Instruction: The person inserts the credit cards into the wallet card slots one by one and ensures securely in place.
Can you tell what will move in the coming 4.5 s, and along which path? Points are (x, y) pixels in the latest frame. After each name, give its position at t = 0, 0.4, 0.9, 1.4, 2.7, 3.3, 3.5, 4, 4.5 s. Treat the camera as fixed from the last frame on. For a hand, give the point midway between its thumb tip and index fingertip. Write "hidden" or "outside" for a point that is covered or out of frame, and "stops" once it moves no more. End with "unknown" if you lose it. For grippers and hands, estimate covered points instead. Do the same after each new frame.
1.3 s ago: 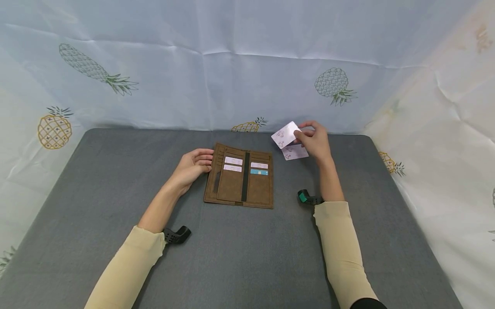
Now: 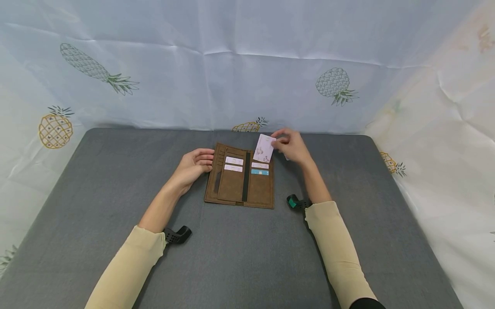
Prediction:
pale pink floral card: (265, 149) (262, 150) (262, 151) (262, 153) (260, 157) stops
right hand: (272, 139) (268, 144) (266, 146) (266, 148) (264, 157) (264, 159) (264, 158) (273, 150) (301, 144)

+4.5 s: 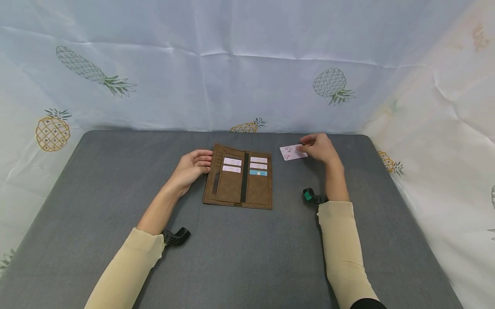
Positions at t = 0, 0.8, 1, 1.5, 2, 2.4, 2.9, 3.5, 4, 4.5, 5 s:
pale pink floral card: (293, 152) (292, 152) (292, 149) (287, 144) (277, 146) (261, 145) (241, 144) (237, 144) (233, 145) (233, 148) (235, 152)
right hand: (299, 145) (302, 149) (301, 147) (295, 137) (280, 136) (261, 134) (241, 133) (235, 133) (232, 135) (234, 140) (236, 146)

